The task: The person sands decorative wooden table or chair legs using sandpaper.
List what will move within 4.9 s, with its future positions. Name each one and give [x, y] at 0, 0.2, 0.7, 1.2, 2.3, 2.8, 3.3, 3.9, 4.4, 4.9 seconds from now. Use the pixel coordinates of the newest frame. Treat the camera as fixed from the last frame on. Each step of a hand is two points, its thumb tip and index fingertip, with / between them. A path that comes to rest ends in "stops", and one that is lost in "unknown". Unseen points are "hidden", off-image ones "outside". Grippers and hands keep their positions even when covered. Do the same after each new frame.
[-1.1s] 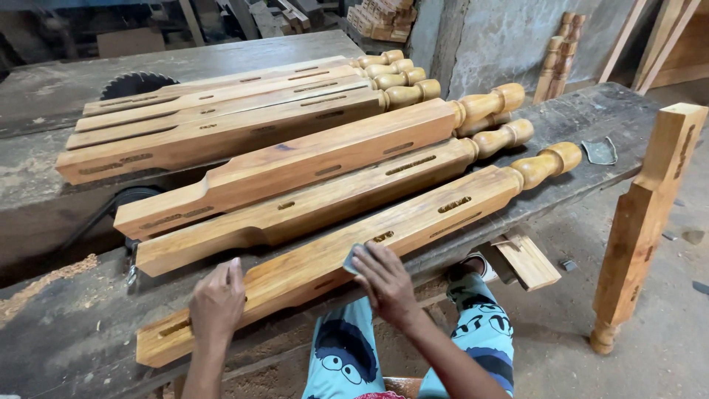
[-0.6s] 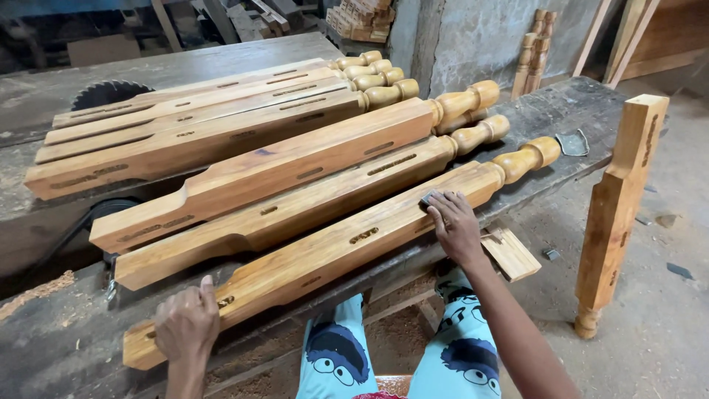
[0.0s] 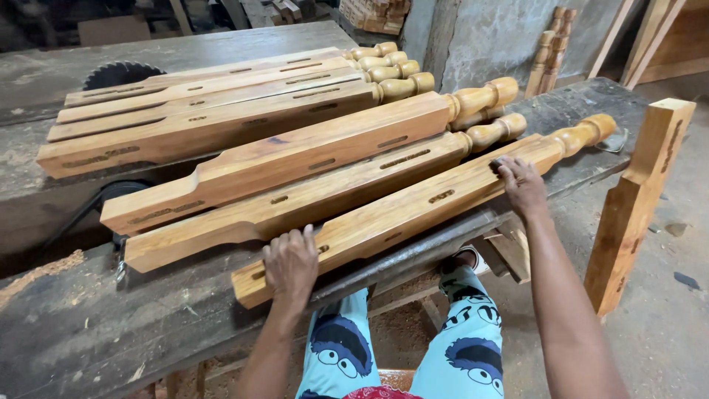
turned wooden leg with slots: [441, 201] [446, 199] [444, 199] [443, 199] [458, 196] [452, 205] [448, 204] [450, 203] [449, 198] [447, 199]
small folded gray sandpaper: [497, 166] [496, 168] [308, 251] [468, 178] [439, 177] [361, 217] [439, 176] [415, 179] [329, 215] [471, 162]
left hand: [308, 229]/[301, 246] [303, 233]/[296, 250] [279, 229]/[274, 248] [276, 231]/[272, 251] [277, 231]/[279, 251] [273, 231]/[277, 249] [277, 230]/[277, 248] [275, 230]/[276, 248] [276, 231]/[277, 251] [272, 229]/[269, 249]
right hand: [499, 169]/[495, 161] [496, 171]/[495, 164] [314, 261]/[311, 247] [468, 178]/[467, 176] [437, 185]/[440, 181] [368, 227]/[361, 219] [434, 179]/[435, 184] [410, 179]/[411, 183] [332, 219]/[332, 210] [462, 167]/[464, 162]

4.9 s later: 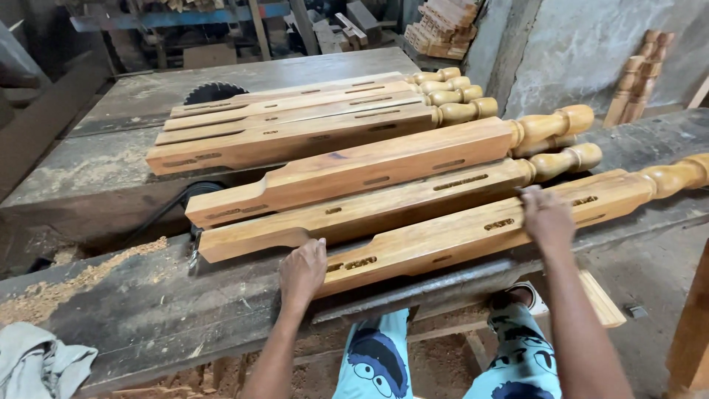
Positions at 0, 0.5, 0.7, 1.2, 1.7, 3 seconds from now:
small folded gray sandpaper: [527, 193] [354, 252] [400, 248] [405, 249] [490, 223] [353, 267]
left hand: [322, 240]/[317, 258] [322, 238]/[318, 257] [320, 236]/[316, 255] [321, 238]/[316, 257] [320, 238]/[315, 257] [349, 279]/[354, 255]
right hand: [517, 197]/[520, 192] [355, 262]/[354, 249] [404, 256]/[397, 245] [407, 257]/[404, 247] [486, 229]/[482, 222] [513, 206]/[515, 190]

